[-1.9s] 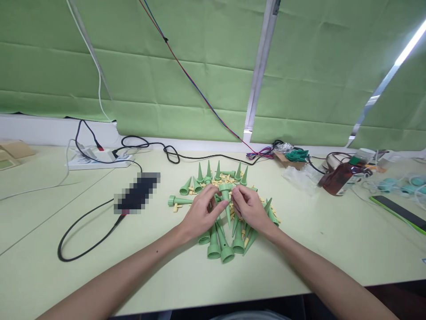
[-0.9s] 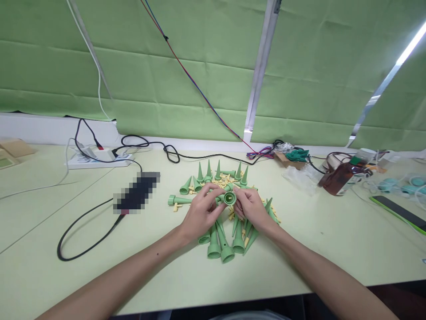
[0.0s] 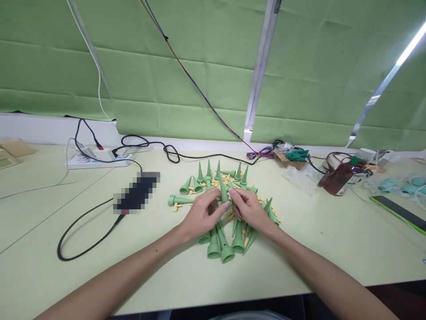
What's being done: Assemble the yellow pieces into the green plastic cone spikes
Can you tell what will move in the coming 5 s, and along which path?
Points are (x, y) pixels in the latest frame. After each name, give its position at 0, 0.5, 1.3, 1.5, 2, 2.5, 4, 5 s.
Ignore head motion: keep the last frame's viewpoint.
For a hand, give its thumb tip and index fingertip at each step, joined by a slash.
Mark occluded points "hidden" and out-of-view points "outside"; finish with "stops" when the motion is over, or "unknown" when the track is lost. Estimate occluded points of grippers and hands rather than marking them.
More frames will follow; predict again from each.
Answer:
green plastic cone spike: (224, 194) (227, 202) (225, 199) (226, 196) (228, 203) (224, 196) (229, 199) (230, 205)
left hand: (228, 204)/(221, 209) (223, 207)/(232, 201) (230, 200)/(221, 201) (229, 203)/(224, 196) (217, 204)/(225, 203) (220, 192)/(216, 206) (223, 195)/(221, 198) (223, 207)/(227, 206)

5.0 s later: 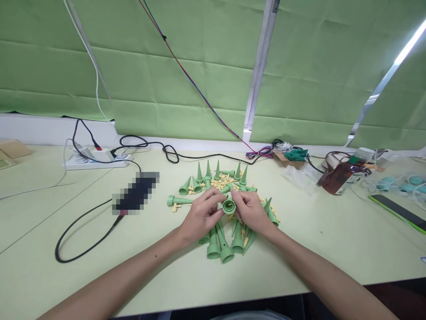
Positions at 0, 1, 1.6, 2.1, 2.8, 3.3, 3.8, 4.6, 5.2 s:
green plastic cone spike: (229, 205) (225, 196) (227, 199) (229, 203) (225, 196) (221, 203) stops
small yellow plastic valve piece: hidden (230, 194) hidden hidden (228, 195) (227, 200) (226, 205) (223, 209) (221, 208)
left hand: (223, 207)/(227, 206) (227, 198)/(225, 203) (227, 205)/(227, 205) (224, 208)/(234, 200) (224, 200)/(224, 197) (224, 194)/(220, 203) (222, 192)/(218, 206) (224, 194)/(217, 210) (225, 195)/(220, 210)
right hand: (231, 189)/(241, 213) (230, 191)/(236, 207) (230, 191)/(239, 209) (230, 189)/(239, 209) (229, 192)/(235, 209) (226, 199)/(239, 210) (222, 205)/(233, 214) (221, 210)/(227, 216) (219, 212)/(231, 216)

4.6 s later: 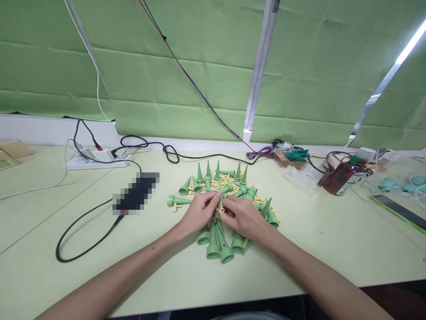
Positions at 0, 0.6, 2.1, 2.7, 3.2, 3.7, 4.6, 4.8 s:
small yellow plastic valve piece: (222, 209) (221, 208) (236, 187) (231, 194) hidden hidden hidden hidden
left hand: (223, 194)/(217, 210) (225, 195)/(219, 210) (226, 201)/(222, 206) (223, 201)/(219, 206) (222, 194)/(223, 200) (212, 187)/(217, 193) (206, 181)/(207, 184) (208, 185)/(204, 198)
right hand: (220, 210)/(226, 216) (219, 212)/(231, 216) (240, 186)/(234, 190) (234, 196)/(230, 197) (235, 192)/(230, 192) stops

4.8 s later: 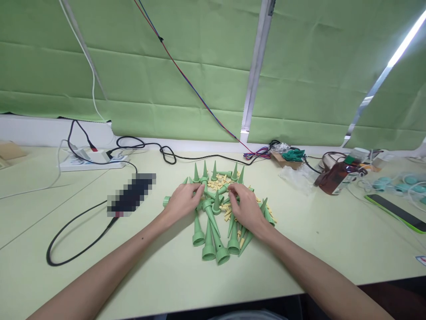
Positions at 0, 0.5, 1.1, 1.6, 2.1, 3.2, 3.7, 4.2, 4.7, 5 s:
green plastic cone spike: (216, 204) (216, 204) (216, 204) (216, 204) (216, 204) (216, 204) (216, 204) (213, 209) (211, 195) (210, 193)
left hand: (205, 185)/(201, 199) (207, 187)/(196, 204) (203, 190)/(196, 205) (198, 194)/(192, 203) (198, 193)/(193, 204) (211, 203)/(216, 211) (211, 195)/(215, 196) (222, 210)/(222, 211) (217, 196)/(214, 200) (217, 194)/(215, 198)
right hand: (232, 193)/(226, 192) (231, 194)/(226, 193) (230, 194)/(226, 194) (230, 195)/(226, 194) (230, 195)/(225, 195) (224, 197)/(216, 196) (233, 187)/(226, 188) (234, 187)/(227, 187) (231, 188)/(226, 192) (228, 191)/(222, 194)

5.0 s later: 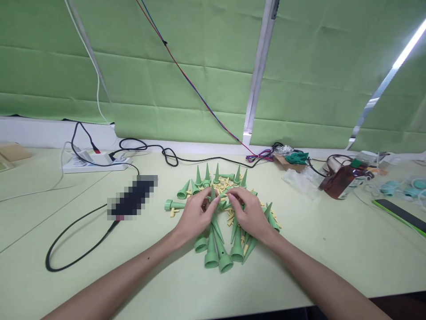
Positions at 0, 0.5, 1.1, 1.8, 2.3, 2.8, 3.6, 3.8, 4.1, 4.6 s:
right hand: (231, 195)/(225, 198) (232, 195)/(225, 197) (232, 195)/(225, 199) (230, 195)/(224, 200) (229, 198)/(224, 199) (229, 199)/(226, 203) (230, 197)/(225, 200) (229, 197)/(226, 202) (229, 197)/(227, 203) (228, 196)/(230, 206)

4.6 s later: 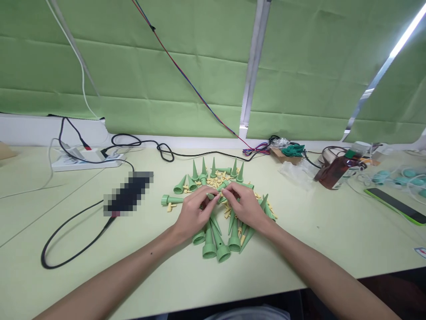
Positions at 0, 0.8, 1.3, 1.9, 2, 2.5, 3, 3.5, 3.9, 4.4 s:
right hand: (223, 190)/(226, 200) (224, 191)/(219, 190) (224, 192)/(220, 195) (223, 190)/(232, 202) (223, 190)/(232, 203) (224, 193)/(220, 197) (222, 191)/(229, 204) (223, 193)/(220, 194) (223, 191)/(226, 201) (223, 191)/(224, 201)

